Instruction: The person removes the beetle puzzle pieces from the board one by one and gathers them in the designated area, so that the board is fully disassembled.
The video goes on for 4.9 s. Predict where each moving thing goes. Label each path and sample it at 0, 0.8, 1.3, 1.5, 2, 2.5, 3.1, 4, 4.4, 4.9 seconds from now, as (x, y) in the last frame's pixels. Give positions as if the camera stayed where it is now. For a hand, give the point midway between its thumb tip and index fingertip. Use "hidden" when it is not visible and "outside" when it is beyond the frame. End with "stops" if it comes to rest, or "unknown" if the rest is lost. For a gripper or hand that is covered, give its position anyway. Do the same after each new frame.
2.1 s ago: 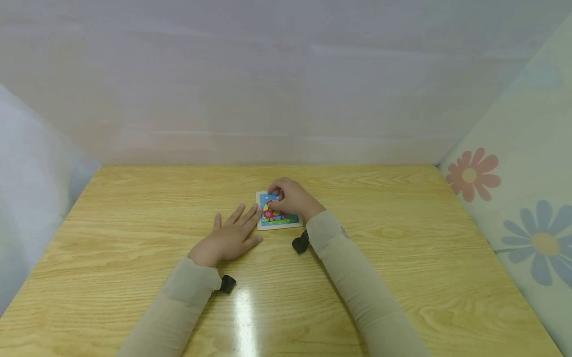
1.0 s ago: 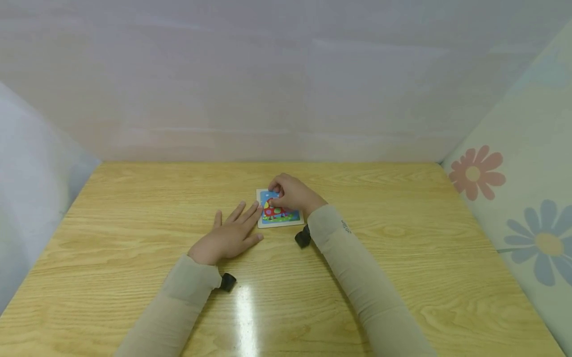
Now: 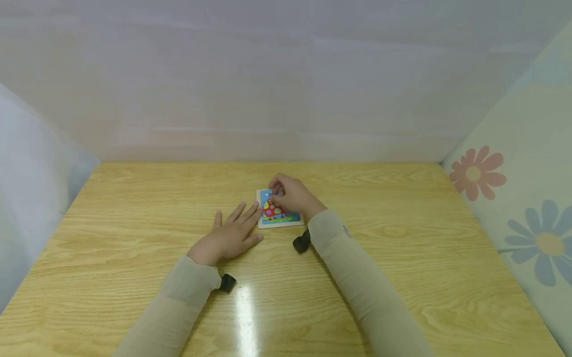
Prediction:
blue corner puzzle piece with red and yellow patch: (267, 196) (267, 195) (277, 188) (281, 186) (301, 180) (317, 180) (329, 181) (330, 184) (330, 184) hidden
right hand: (262, 193) (261, 190) (273, 182) (278, 180) (297, 174) (314, 174) (324, 177) (326, 178) (327, 176) (315, 174)

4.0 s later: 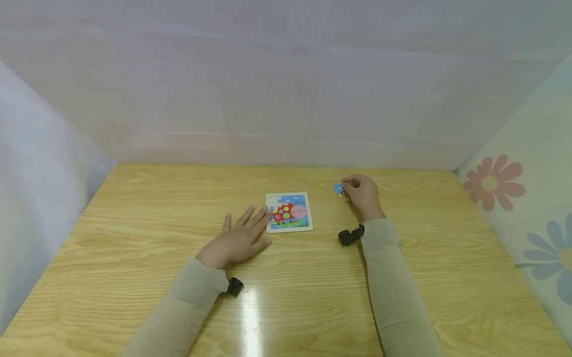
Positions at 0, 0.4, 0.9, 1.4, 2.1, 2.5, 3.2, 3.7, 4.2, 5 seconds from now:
right hand: (336, 184) (336, 182) (324, 179) (301, 186) (284, 199) (283, 201) stops

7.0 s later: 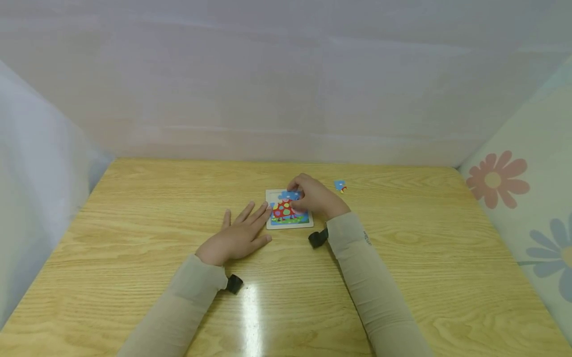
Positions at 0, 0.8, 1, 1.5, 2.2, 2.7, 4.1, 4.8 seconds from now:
blue edge puzzle piece with red patch: (288, 196) (288, 195) (286, 196) (287, 194) (293, 186) (307, 183) (355, 178) (364, 184)
right hand: (282, 198) (282, 194) (282, 193) (283, 192) (291, 184) (304, 180) (354, 174) (362, 179)

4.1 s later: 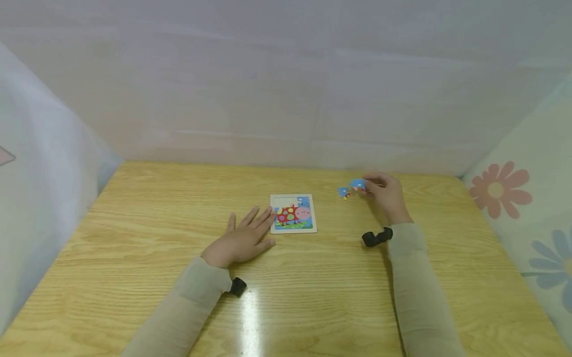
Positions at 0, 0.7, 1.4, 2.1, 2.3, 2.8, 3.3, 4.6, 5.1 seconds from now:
right hand: (357, 180) (365, 185) (366, 186) (356, 183) (347, 183) (324, 189) (305, 199) (297, 205) (297, 204)

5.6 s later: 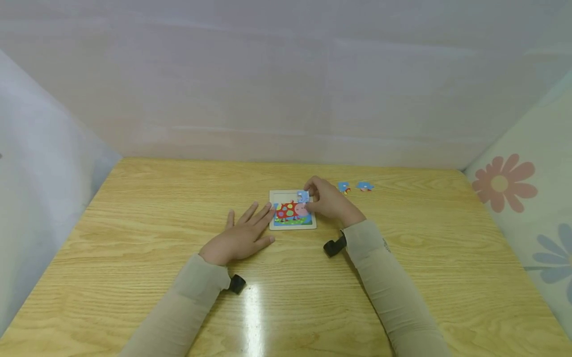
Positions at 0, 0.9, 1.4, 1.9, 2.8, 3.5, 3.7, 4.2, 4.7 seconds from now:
blue corner puzzle piece with antennae: (303, 196) (305, 194) (309, 190) (322, 186) (362, 176) (386, 180) (387, 183) stops
right hand: (297, 198) (302, 189) (306, 185) (319, 180) (359, 170) (384, 174) (385, 178) stops

